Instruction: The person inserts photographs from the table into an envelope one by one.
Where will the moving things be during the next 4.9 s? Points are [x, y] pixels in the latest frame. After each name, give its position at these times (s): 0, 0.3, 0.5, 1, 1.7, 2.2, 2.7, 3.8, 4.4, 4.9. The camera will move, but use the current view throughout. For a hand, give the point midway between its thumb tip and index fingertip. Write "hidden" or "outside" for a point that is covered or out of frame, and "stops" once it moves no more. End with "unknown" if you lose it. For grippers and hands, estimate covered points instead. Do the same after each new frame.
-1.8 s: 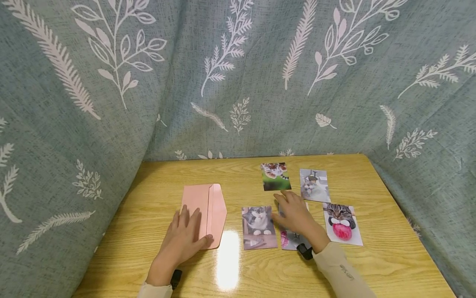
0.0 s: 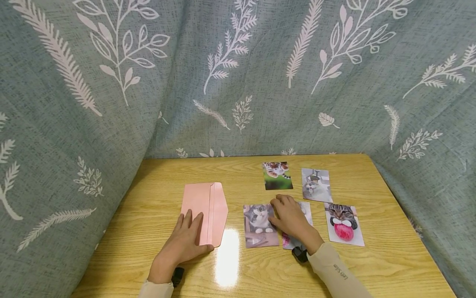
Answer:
mauve-toned photo of a gray and white cat: [261, 226] [260, 228] [260, 228] [260, 223] [246, 212] [234, 208] [224, 210] [216, 213] stops
right hand: [264, 209] [264, 209] [263, 208] [263, 202] [252, 193] [240, 190] [231, 192] [215, 193] [209, 194] [213, 191]

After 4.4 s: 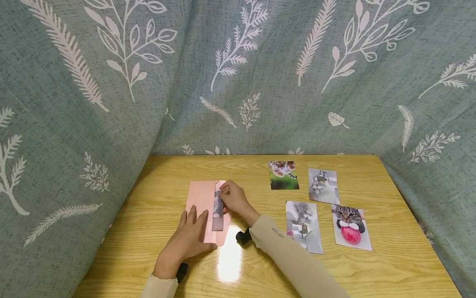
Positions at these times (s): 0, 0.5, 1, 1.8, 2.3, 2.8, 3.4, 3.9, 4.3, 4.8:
right hand: [213, 192] [218, 189] [220, 199] [213, 200] [214, 200] [240, 196] [282, 195] [303, 202] [304, 208] [306, 207]

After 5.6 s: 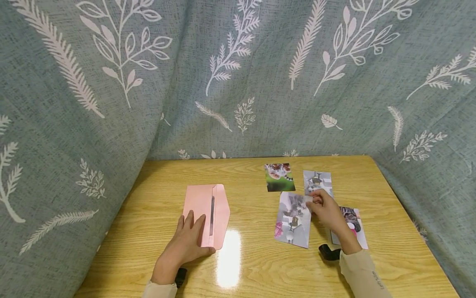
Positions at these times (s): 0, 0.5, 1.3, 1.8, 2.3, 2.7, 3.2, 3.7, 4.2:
pale gray cat photo with a pink flower: [293, 219] [280, 212] [260, 208] [248, 207] [236, 207] [229, 211] [225, 213] [221, 214] [218, 214]
right hand: [301, 198] [289, 192] [268, 188] [256, 187] [245, 187] [238, 190] [230, 192] [223, 192] [217, 192]

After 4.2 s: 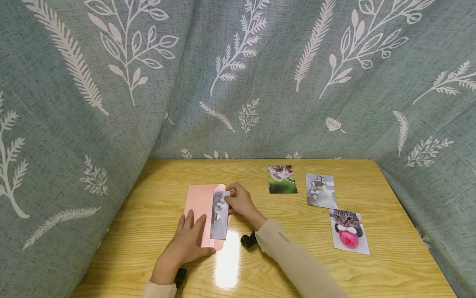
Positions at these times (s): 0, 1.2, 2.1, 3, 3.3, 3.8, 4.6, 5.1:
right hand: [219, 193] [223, 200] [219, 203] [212, 203] [211, 205] [211, 206] [243, 187] [265, 174]

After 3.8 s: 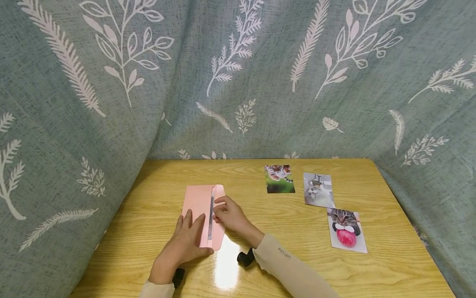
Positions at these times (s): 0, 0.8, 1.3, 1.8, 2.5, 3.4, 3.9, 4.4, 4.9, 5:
kitten photo with a green background: [280, 179] [280, 179] [280, 179] [280, 179] [280, 179] [279, 179] [277, 181] [269, 189] [256, 196] [253, 198]
right hand: [209, 206] [240, 187] [263, 174] [277, 165] [279, 167] [281, 166] [283, 167] [276, 173] [261, 180] [258, 181]

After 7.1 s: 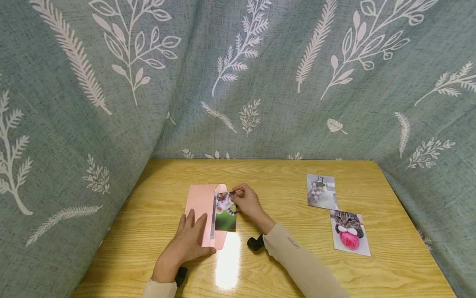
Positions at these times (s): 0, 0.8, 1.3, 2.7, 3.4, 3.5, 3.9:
right hand: [226, 193] [217, 195] [219, 193] [219, 207] [215, 207] stops

